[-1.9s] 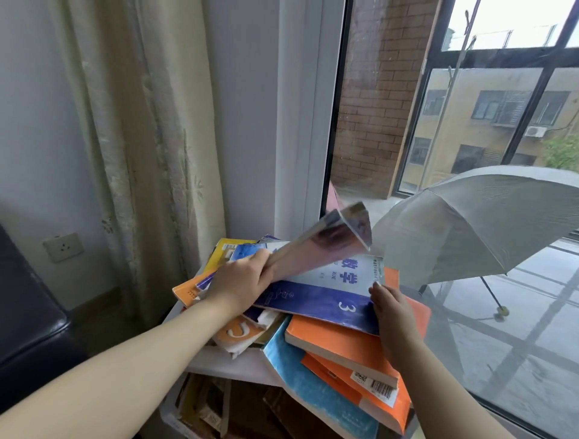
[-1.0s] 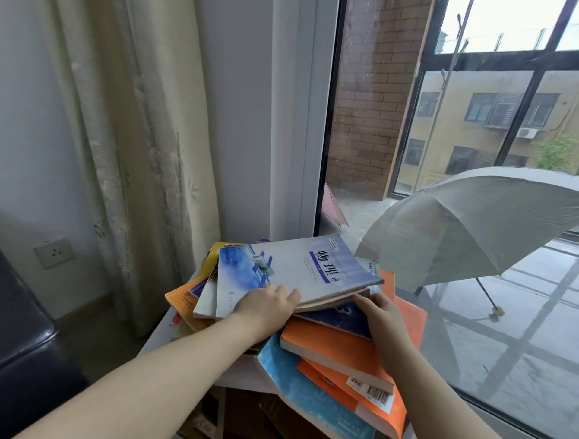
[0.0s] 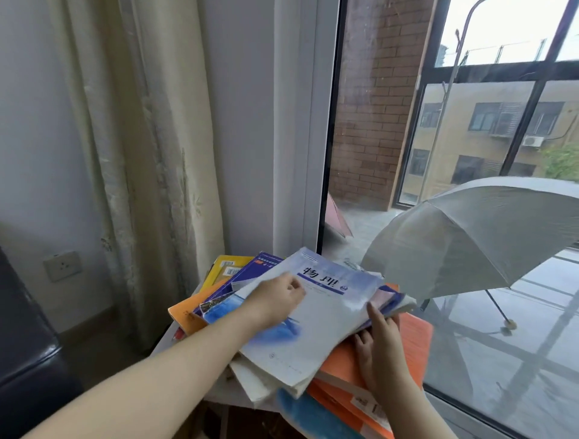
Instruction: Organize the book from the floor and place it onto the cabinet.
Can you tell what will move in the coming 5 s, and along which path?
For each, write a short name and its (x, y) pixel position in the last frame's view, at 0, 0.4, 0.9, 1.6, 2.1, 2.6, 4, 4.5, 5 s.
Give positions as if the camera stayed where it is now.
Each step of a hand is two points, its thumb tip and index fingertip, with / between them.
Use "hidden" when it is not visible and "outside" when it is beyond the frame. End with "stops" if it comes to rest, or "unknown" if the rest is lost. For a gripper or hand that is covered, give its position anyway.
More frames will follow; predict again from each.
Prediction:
stack of textbooks with pale physics cover: (303, 317) (310, 321) (309, 323) (312, 308) (303, 302) (303, 194) (271, 261) (216, 307) (199, 383)
left hand: (306, 283)/(300, 286) (284, 317)/(280, 299) (269, 304)/(260, 290) (275, 287)/(257, 279) (265, 290)/(247, 291) (241, 227)/(226, 213) (220, 247)/(222, 239) (149, 297)/(149, 280) (133, 377)/(143, 349)
right hand: (366, 302)/(367, 293) (326, 309)/(359, 296) (341, 313)/(352, 298) (338, 315)/(348, 298) (342, 324)/(344, 305) (351, 233)/(365, 227) (301, 259)/(310, 248) (244, 349)/(258, 329) (239, 389)/(246, 370)

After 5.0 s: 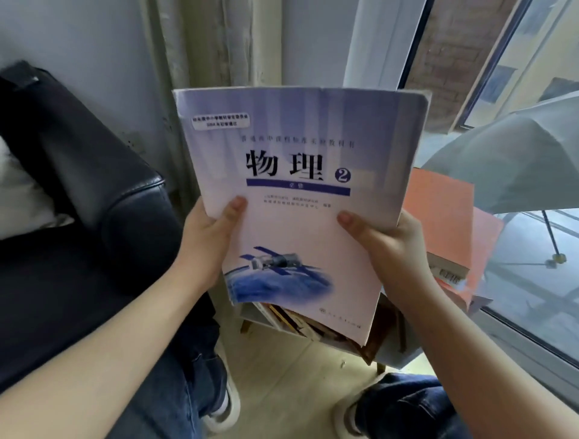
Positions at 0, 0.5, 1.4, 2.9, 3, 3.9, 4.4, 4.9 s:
stack of textbooks with pale physics cover: (299, 208) (292, 333) (305, 347) (316, 293) (321, 290) (321, 306) (309, 287) (309, 287)
brown hardcover book: (385, 328) (385, 328) (385, 328) hidden (365, 288) (353, 296) (346, 288) (346, 288)
left hand: (241, 194)/(243, 179) (253, 308)/(249, 291) (284, 322)/(286, 314) (293, 269)/(289, 266) (302, 269)/(298, 264) (302, 292)/(298, 284) (296, 283)/(299, 279) (307, 209)/(310, 196)
right hand: (339, 215)/(345, 201) (324, 325)/(325, 310) (326, 334)/(329, 325) unknown

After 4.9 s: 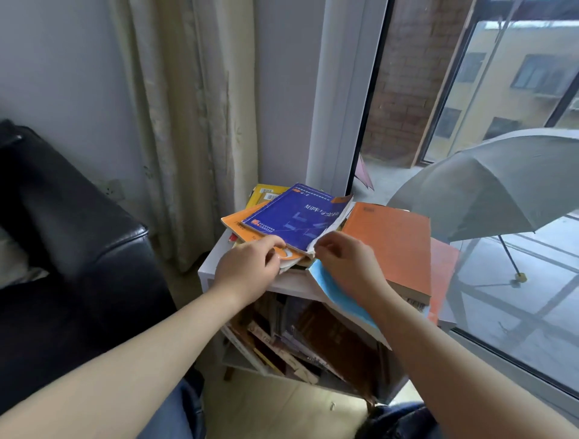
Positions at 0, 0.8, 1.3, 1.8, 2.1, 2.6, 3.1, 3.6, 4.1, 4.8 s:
bundle of dark blue and orange textbooks: (297, 217) (297, 217) (299, 213) (292, 220) (290, 224) (293, 224) (280, 213) (287, 235) (303, 140) (307, 179)
left hand: (282, 248)/(285, 236) (315, 262)/(299, 225) (299, 226)/(298, 220) (283, 210)/(276, 233) (274, 228)/(253, 210) (275, 227)/(256, 216) (258, 195)/(251, 199) (267, 217)/(250, 210) (257, 155)/(251, 152) (276, 164)/(262, 142)
right hand: (319, 246)/(310, 249) (337, 232)/(344, 221) (339, 230)/(345, 220) (339, 230)/(345, 220) (339, 230)/(346, 219) (337, 231)/(344, 220) (337, 229)/(344, 220) (336, 228)/(345, 220) (350, 215)/(344, 221) (331, 185)/(336, 171)

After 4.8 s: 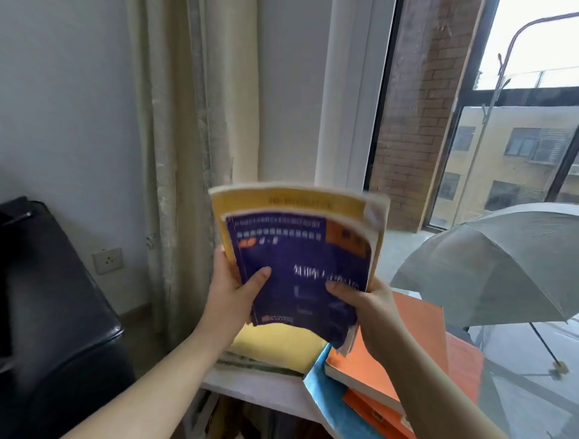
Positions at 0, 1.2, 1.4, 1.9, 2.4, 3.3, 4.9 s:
bundle of dark blue and orange textbooks: (300, 272) (251, 395) outside outside outside outside outside
left hand: (266, 263)/(250, 242) (209, 381)/(208, 355) outside/(221, 416) outside outside (299, 429)/(306, 433) outside
right hand: (324, 286)/(329, 271) (277, 419)/(274, 406) outside outside outside outside/(335, 432) outside

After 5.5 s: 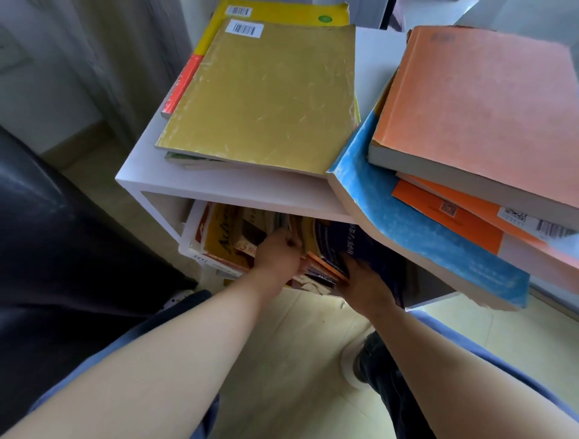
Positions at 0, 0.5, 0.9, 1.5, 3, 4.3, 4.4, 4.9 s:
stack of textbooks with pale physics cover: (317, 272) (317, 272) (308, 253) (309, 237) (275, 226) (274, 233) (273, 234) (271, 251)
bundle of dark blue and orange textbooks: (355, 253) (348, 250) (350, 249) (356, 250) (322, 238) (321, 255) stops
row of assorted worn books: (235, 240) (235, 240) (235, 240) (233, 234) (232, 244) (227, 234) (228, 236) (222, 233)
left hand: (294, 246)/(302, 244) (278, 241)/(266, 233) (296, 229)/(296, 238) (311, 227)/(305, 230) (246, 204)/(246, 221) (286, 235)/(283, 215) (276, 256)/(284, 219) (240, 264)/(270, 230)
right hand: (333, 284)/(340, 248) (340, 275)/(337, 253) (348, 269)/(343, 253) (309, 260)/(332, 240) (278, 255)/(298, 216) (268, 267)/(286, 231) (264, 267)/(286, 230) (264, 270)/(282, 230)

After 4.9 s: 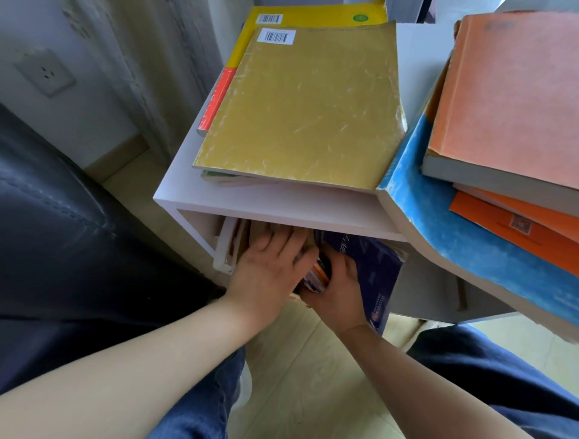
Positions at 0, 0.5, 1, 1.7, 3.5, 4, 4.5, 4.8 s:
stack of textbooks with pale physics cover: (315, 276) (316, 285) (321, 298) (323, 294) hidden hidden (293, 260) (283, 259)
bundle of dark blue and orange textbooks: (360, 273) (360, 276) (357, 275) (356, 274) hidden hidden (312, 259) (307, 253)
row of assorted worn books: (258, 249) (256, 246) (258, 245) (257, 248) hidden hidden (268, 272) (262, 276)
left hand: (275, 279)/(306, 244) (259, 292)/(291, 254) (266, 289)/(302, 253) (322, 290)/(316, 244) unknown
right hand: (299, 285)/(317, 242) (298, 284)/(317, 252) (351, 289)/(341, 296) (339, 287)/(333, 290) unknown

